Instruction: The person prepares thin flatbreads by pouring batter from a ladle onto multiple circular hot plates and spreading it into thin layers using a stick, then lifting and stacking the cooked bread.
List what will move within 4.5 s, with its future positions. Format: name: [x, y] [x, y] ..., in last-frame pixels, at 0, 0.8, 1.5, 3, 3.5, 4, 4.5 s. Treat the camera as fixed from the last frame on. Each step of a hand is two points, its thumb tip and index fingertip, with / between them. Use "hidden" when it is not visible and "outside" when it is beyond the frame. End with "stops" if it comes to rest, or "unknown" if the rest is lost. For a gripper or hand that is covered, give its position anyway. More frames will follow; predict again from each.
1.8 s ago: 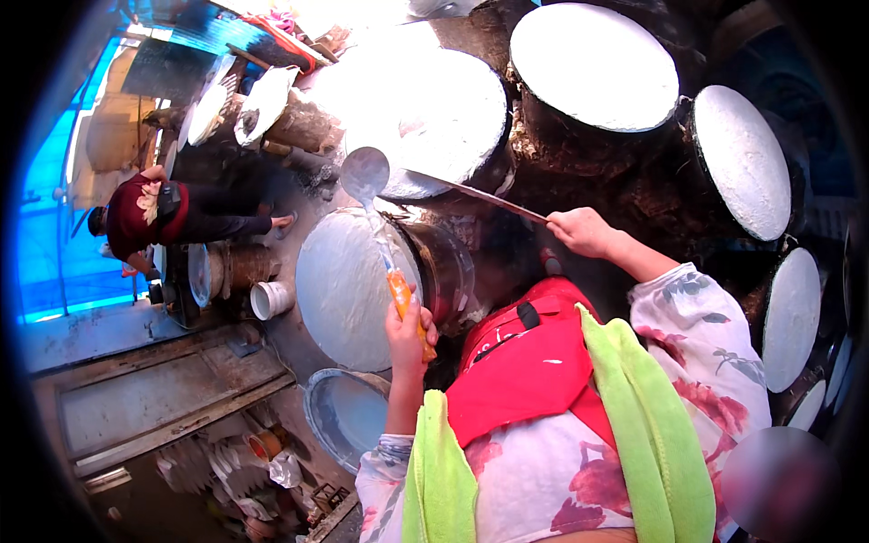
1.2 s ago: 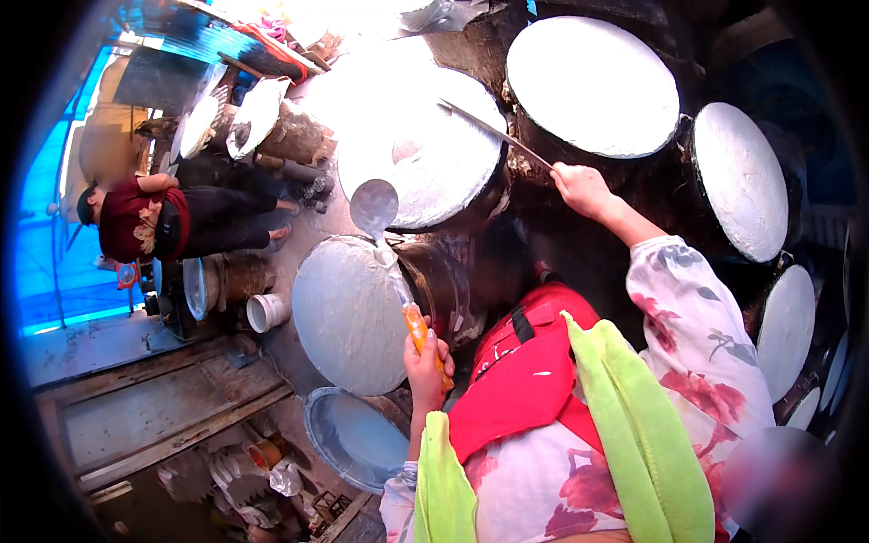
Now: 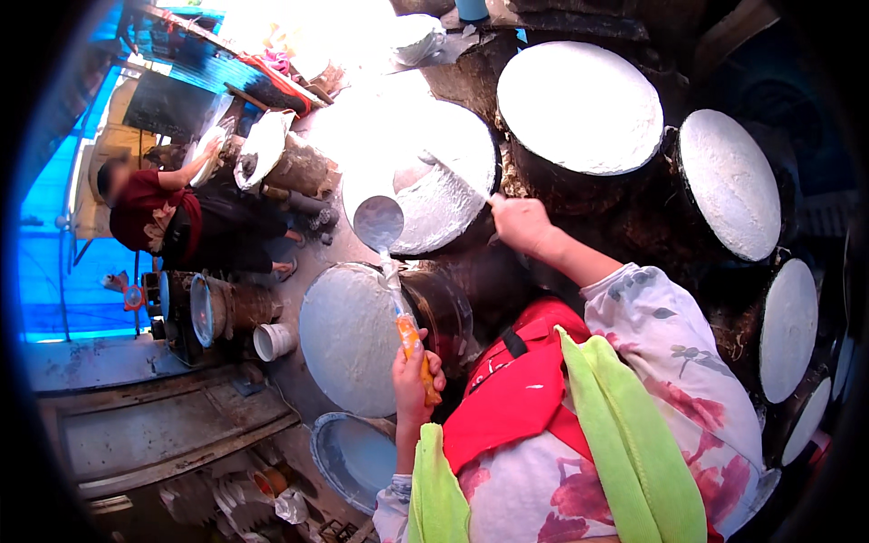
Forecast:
metal ladle with orange handle: [395, 288] [391, 292] [379, 296] [356, 291] [335, 313] [329, 330] [357, 291]
long flat spreading stick: [459, 178] [452, 152] [495, 143] [388, 253] [427, 227] [496, 217] [491, 253]
left hand: [415, 345]/[423, 333] [412, 343]/[420, 333] [399, 336]/[404, 330] [366, 325]/[384, 312] [350, 354]/[366, 334] [340, 370]/[357, 352] [364, 336]/[383, 321]
right hand: [504, 207]/[507, 207] [498, 189]/[496, 182] [533, 208]/[533, 205] [439, 265]/[431, 253] [481, 242]/[485, 238] [515, 274]/[517, 267] [554, 292]/[563, 286]

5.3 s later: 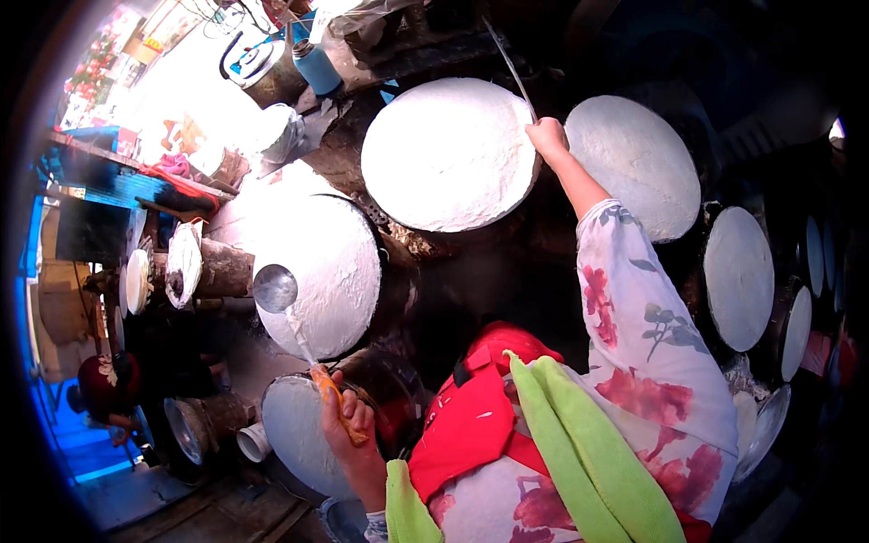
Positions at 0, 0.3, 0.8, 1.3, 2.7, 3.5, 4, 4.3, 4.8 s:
metal ladle with orange handle: [304, 348] [307, 346] [308, 403] [445, 403] [471, 493] [409, 526] outside outside outside
long flat spreading stick: [512, 69] [490, 46] [514, 29] [823, 410] [678, 346] [483, 492] [465, 510] [450, 512] [448, 505]
thin round flatbread: [449, 153] [448, 150] [402, 146] [734, 430] stops
left hand: [325, 393]/[338, 376] [329, 391]/[343, 374] [338, 441]/[348, 424] [442, 439]/[453, 432] [495, 525]/[498, 509] [430, 540]/[426, 542] outside outside outside
right hand: [526, 126]/[534, 130] [508, 101]/[514, 101] [478, 109]/[482, 124] [791, 425]/[789, 422] [681, 411]/[684, 408] [534, 499]/[545, 491] [515, 508]/[525, 499] [497, 505]/[505, 496] [505, 502]/[514, 493]

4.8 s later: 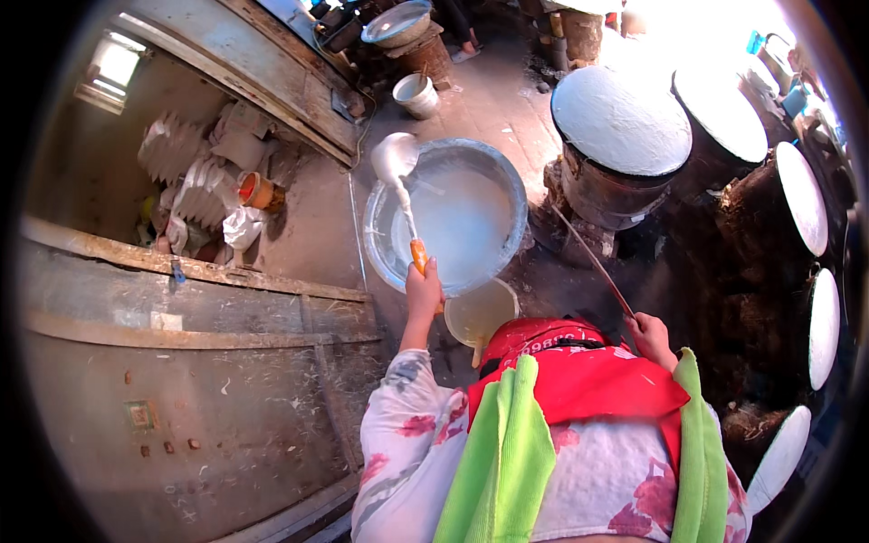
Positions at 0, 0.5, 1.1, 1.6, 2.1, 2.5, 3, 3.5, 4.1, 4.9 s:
metal ladle with orange handle: [409, 217] [551, 129] [825, 187] [827, 234] [816, 209] [809, 187] [800, 170] [796, 165] [787, 153] [782, 148]
long flat spreading stick: [593, 262] [675, 247] [804, 272] [814, 264] [821, 237] [816, 223] [821, 236] [813, 204] [824, 218] [816, 200]
left hand: [427, 255]/[430, 265] [529, 151]/[551, 165] [814, 180]/[822, 200] [819, 243]/[816, 243] [802, 213]/[802, 203] [795, 192]/[795, 182] [787, 179]/[787, 165] [784, 177]/[782, 161] [776, 168]/[772, 157] [776, 165]/[772, 162]
right hand: [628, 321]/[634, 328] [674, 319]/[670, 328] [791, 289]/[790, 283] [799, 278]/[795, 278] [803, 247]/[802, 252] [800, 239]/[800, 243] [803, 247]/[804, 248] [799, 229]/[803, 230] [809, 240]/[811, 239] [810, 233]/[810, 232]

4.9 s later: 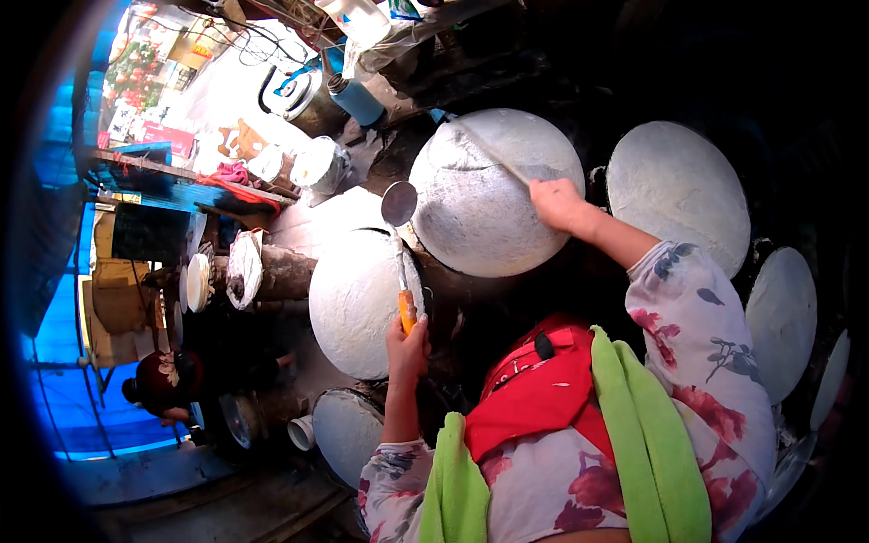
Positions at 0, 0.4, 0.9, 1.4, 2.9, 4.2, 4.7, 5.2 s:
metal ladle with orange handle: [402, 269] [399, 286] [393, 308] [401, 321] [480, 310] [425, 349] [430, 347] [431, 343]
long flat spreading stick: [494, 155] [475, 163] [471, 207] [483, 227] [566, 265] [560, 254] [546, 265] [558, 141]
left hand: [424, 319]/[420, 317] [424, 334]/[422, 330] [419, 348]/[421, 344] [429, 361]/[430, 357] [482, 374]/[465, 355] [442, 392]/[449, 383] [445, 392]/[452, 382] [450, 390]/[456, 381]
right hand: [541, 202]/[539, 195] [541, 198]/[539, 194] [540, 220]/[540, 216] [557, 228]/[555, 223] [601, 319]/[596, 320] [579, 311]/[577, 315] [588, 317]/[591, 318] [578, 193]/[579, 199]

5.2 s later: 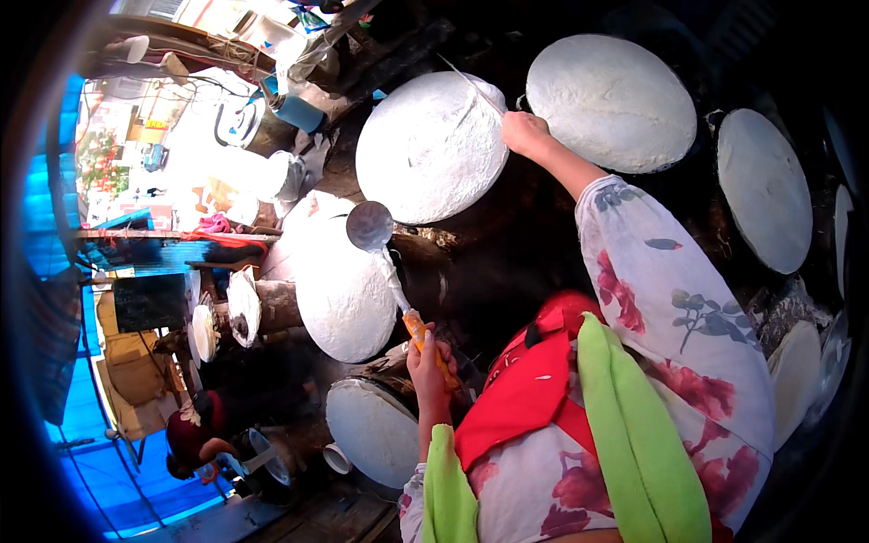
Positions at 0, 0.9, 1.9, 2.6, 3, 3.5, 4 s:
metal ladle with orange handle: [398, 292] [406, 282] [395, 273] [394, 263] [384, 253] [391, 243] [385, 252]
long flat spreading stick: [474, 87] [480, 146] [436, 151] [469, 172] [466, 154] [429, 199] [422, 213]
left hand: [427, 334]/[434, 326] [423, 328]/[439, 319] [418, 311]/[427, 308] [416, 296]/[422, 294] [411, 284]/[411, 291] [417, 271]/[418, 279] [412, 277]/[420, 280]
right hand: [507, 126]/[512, 132] [514, 177]/[525, 183] [503, 162]/[503, 162] [511, 236]/[515, 235] [502, 204]/[511, 206] [472, 230]/[481, 231] [459, 242]/[470, 244]

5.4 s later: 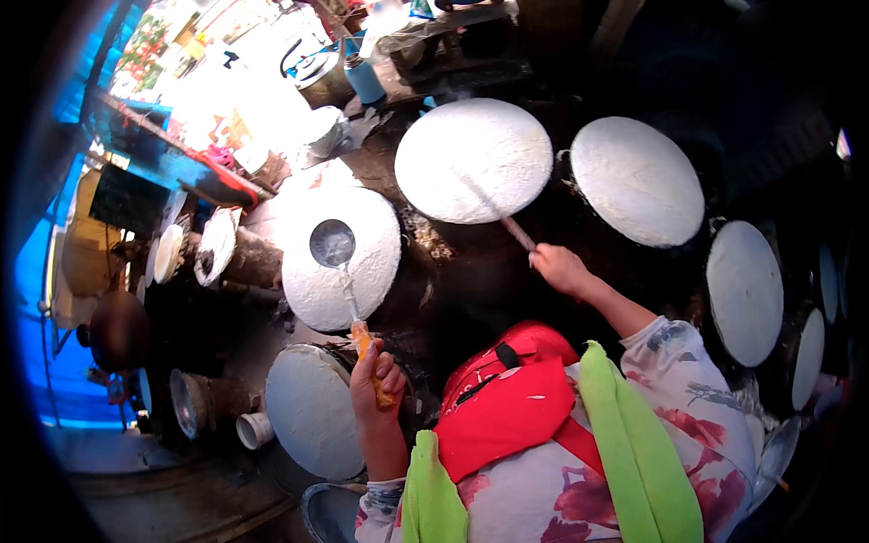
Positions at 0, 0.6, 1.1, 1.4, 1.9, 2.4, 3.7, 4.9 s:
metal ladle with orange handle: [352, 303] [413, 378] [367, 474] [340, 530] [339, 540] [322, 535] outside [331, 501]
long flat spreading stick: [497, 210] [542, 277] [459, 348] [368, 355] [342, 355] [255, 405] [271, 410] [421, 464]
thin round flatbread: [314, 410] [314, 410] [314, 410] [314, 410] [337, 412] [304, 440] [340, 417] [468, 518]
left hand: [365, 348]/[378, 343] [424, 421]/[437, 417] [394, 499]/[402, 493] outside/[373, 540] outside outside/[347, 542] outside [349, 524]/[356, 521]
right hand: [533, 257]/[539, 262] [554, 342]/[559, 343] [518, 395]/[518, 393] [424, 397]/[429, 396] [366, 378]/[380, 367] [302, 429]/[315, 423] [303, 382]/[305, 372] [500, 502]/[505, 491]

